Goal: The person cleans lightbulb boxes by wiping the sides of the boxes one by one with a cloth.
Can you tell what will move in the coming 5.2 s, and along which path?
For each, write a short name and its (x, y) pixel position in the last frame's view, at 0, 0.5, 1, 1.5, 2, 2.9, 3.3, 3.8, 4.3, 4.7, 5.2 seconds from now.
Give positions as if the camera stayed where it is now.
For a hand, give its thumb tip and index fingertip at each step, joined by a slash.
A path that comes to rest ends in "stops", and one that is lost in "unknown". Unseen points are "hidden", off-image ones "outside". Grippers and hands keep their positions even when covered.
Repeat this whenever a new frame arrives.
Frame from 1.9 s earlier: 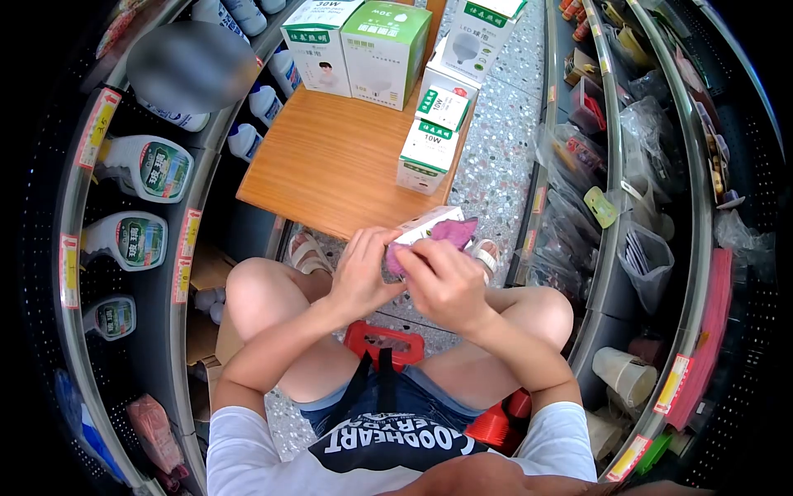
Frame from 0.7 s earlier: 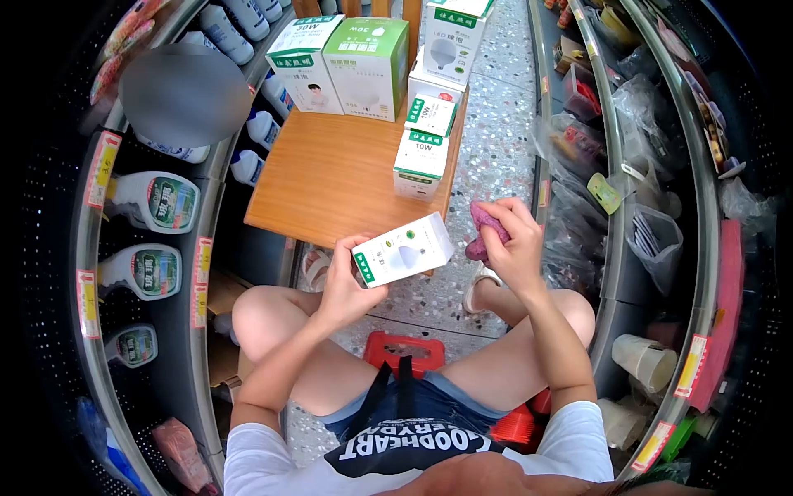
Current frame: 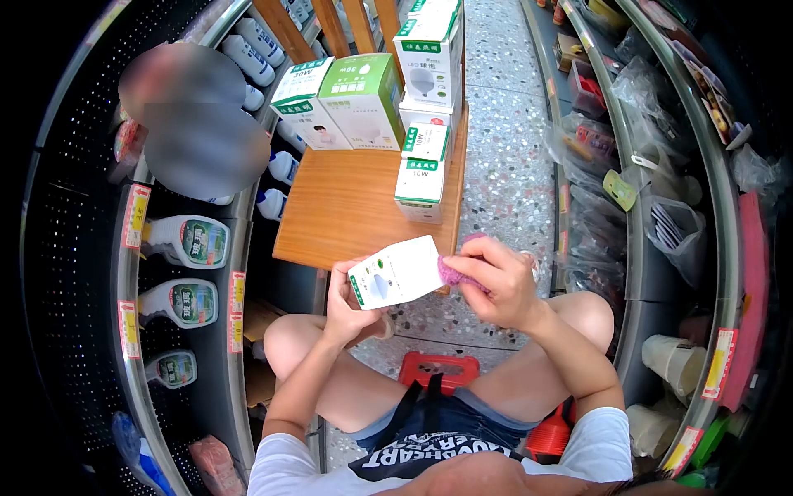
purple cleaning cloth: (458, 269) (450, 274) (460, 235) (480, 215) (490, 224) (472, 234) (459, 233) (466, 235) (444, 260) (391, 300) (386, 293)
small white and green lightbulb box: (396, 273) (412, 293) (407, 279) (372, 158) (411, 113) stops
large white and green 30W lightbulb box: (307, 107) (307, 107) (307, 107) (307, 107) (307, 107) (311, 109) (310, 119) (308, 121) (314, 237) (340, 269) (342, 261)
left hand: (388, 308)/(362, 264) (402, 323)/(388, 274) (388, 316)/(370, 261) (354, 168)/(301, 109) (433, 110)/(369, 56) (304, 138)/(269, 128) (319, 145)/(279, 131) (308, 134)/(261, 109) (342, 280)/(271, 224) (374, 305)/(297, 255) (377, 301)/(302, 251)
right hand: (466, 278)/(452, 261) (448, 302)/(431, 288) (470, 243)/(458, 224) (486, 219)/(477, 199) (497, 231)/(490, 211) (477, 240)/(468, 223) (467, 238)/(456, 222) (476, 239)/(464, 224) (450, 261)/(433, 242) (388, 327)/(368, 318) (387, 321)/(361, 306)

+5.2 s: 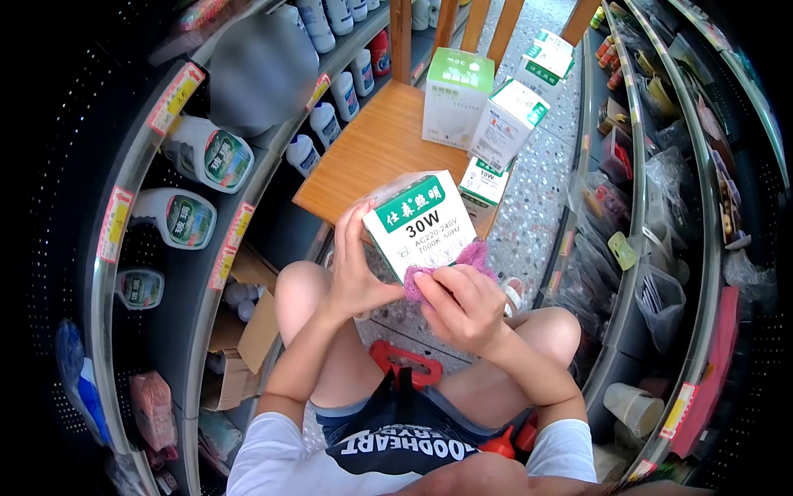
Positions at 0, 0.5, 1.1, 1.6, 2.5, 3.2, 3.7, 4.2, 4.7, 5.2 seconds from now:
purple cleaning cloth: (444, 270) (483, 255) (503, 264) (523, 259) (510, 280) (418, 282) (452, 312) (422, 290) (452, 275) (435, 269)
large white and green 30W lightbulb box: (418, 226) (425, 234) (418, 234) (416, 237) (392, 242) (397, 223) (408, 238) (414, 228) (412, 229) (422, 225)
right hand: (430, 299)/(420, 275) (472, 270)/(473, 250) (521, 243)/(510, 229) (532, 250)/(521, 234) (555, 256)/(531, 253) (420, 302)/(409, 274) (465, 316)/(454, 295) (432, 304)/(420, 283) (461, 287)/(454, 265) (442, 285)/(433, 260)

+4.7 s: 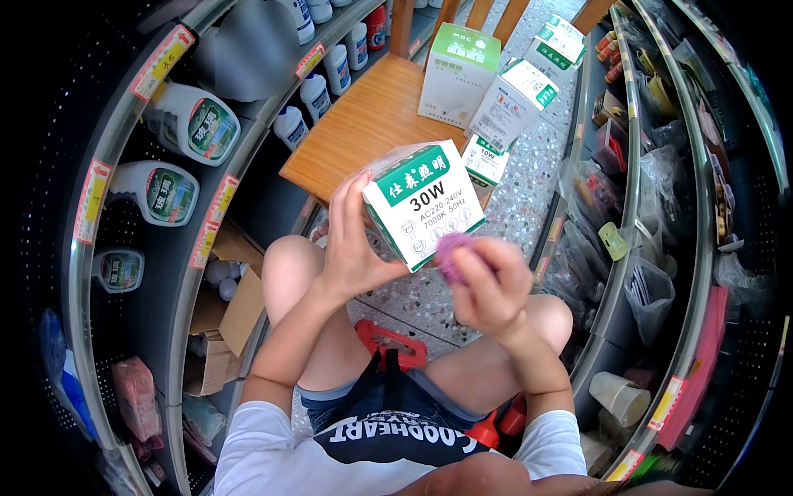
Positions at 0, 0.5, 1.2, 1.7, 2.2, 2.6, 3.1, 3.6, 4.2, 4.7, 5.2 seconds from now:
purple cleaning cloth: (454, 255) (435, 248) (522, 213) (427, 256) (471, 225) (515, 214) (513, 223) (511, 252) (425, 245) (433, 265) (437, 253)
large white and green 30W lightbulb box: (423, 202) (424, 203) (425, 205) (426, 202) (426, 208) (424, 211) (410, 205) (429, 210) (437, 200) stops
left hand: (412, 252)/(363, 171) (414, 255)/(374, 181) (411, 254)/(369, 177) (418, 253)/(376, 183) (418, 257)/(383, 186) (414, 259)/(365, 179) (401, 250)/(345, 174) (417, 259)/(371, 177) (420, 250)/(394, 188) (425, 251)/(389, 184) (426, 256)/(400, 193)
right hand: (462, 268)/(457, 245) (441, 265)/(434, 238) (519, 220)/(534, 194) (427, 275)/(418, 252) (471, 239)/(469, 211) (520, 210)/(524, 187) (532, 210)/(527, 217) (529, 231)/(527, 223) (429, 269)/(419, 241) (435, 282)/(429, 256) (441, 274)/(434, 244)

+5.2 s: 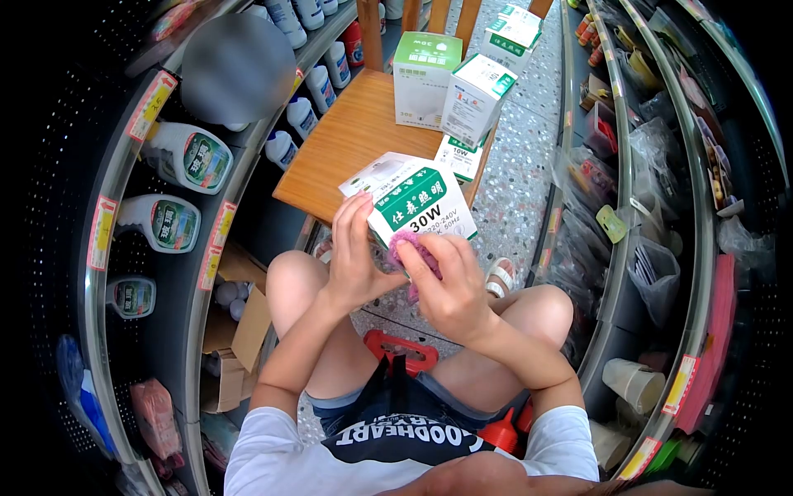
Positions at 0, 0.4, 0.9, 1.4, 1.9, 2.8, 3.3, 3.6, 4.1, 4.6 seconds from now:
purple cleaning cloth: (410, 252) (467, 212) (425, 257) (396, 260) (405, 261) (486, 207) (457, 226) (433, 229) (435, 229) (490, 265)
large white and green 30W lightbulb box: (413, 205) (406, 210) (407, 209) (407, 206) (411, 204) (407, 216) (340, 193) (330, 193) (348, 200) (369, 212)
left hand: (409, 257)/(370, 199) (405, 261)/(363, 195) (406, 257)/(359, 195) (406, 259)/(363, 198) (409, 255)/(372, 199) (403, 262)/(355, 196) (357, 238)/(280, 189) (346, 237)/(267, 189) (355, 246)/(285, 189) (375, 261)/(316, 198)
right hand: (418, 272)/(404, 243) (470, 224)/(467, 194) (429, 270)/(418, 251) (407, 280)/(392, 255) (418, 279)/(400, 256) (501, 210)/(497, 185) (484, 198)/(474, 192) (461, 223)/(462, 203) (430, 234)/(428, 217) (534, 219)/(491, 196)

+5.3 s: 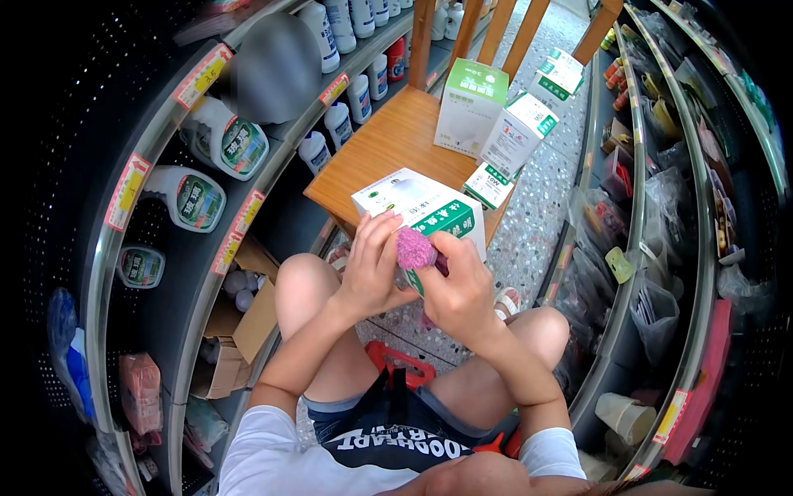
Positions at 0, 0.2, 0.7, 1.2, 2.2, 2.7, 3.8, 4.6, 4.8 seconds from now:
purple cleaning cloth: (418, 253) (417, 262) (423, 272) (418, 274) (424, 255) (470, 242) (439, 248) (511, 248) (469, 258)
left hand: (418, 281)/(402, 225) (420, 286)/(403, 230) (420, 286)/(408, 231) (419, 275)/(396, 219) (414, 275)/(387, 215) (412, 275)/(380, 210) (412, 284)/(399, 228) (411, 284)/(392, 221) (414, 285)/(398, 224)
right hand: (422, 274)/(415, 259) (421, 283)/(416, 265) (424, 291)/(423, 275) (424, 295)/(421, 278) (428, 277)/(427, 263) (475, 241)/(476, 229) (442, 268)/(439, 253) (520, 239)/(529, 235) (466, 272)/(464, 261)

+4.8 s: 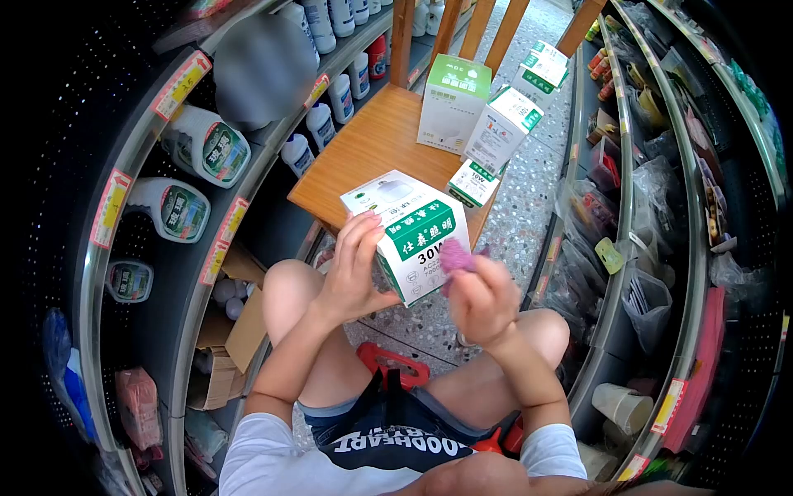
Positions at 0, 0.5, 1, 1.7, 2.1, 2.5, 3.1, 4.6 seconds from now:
purple cleaning cloth: (456, 259) (429, 239) (487, 236) (417, 279) (466, 273) (482, 256) (475, 288) (446, 264)
large white and green 30W lightbulb box: (410, 233) (406, 230) (411, 233) (410, 225) (400, 218) (367, 185) (374, 195) (374, 195)
left hand: (402, 287)/(382, 227) (400, 286)/(381, 229) (401, 283)/(371, 218) (402, 276)/(368, 211) (395, 262)/(343, 193) (389, 225)/(293, 185) (456, 326)/(436, 276) (324, 238)/(319, 202)
right hand: (454, 273)/(451, 263) (430, 265)/(416, 234) (487, 237)/(484, 202) (423, 309)/(408, 286) (476, 264)/(462, 232) (487, 259)/(477, 231) (490, 262)/(487, 232) (457, 255)/(442, 236)

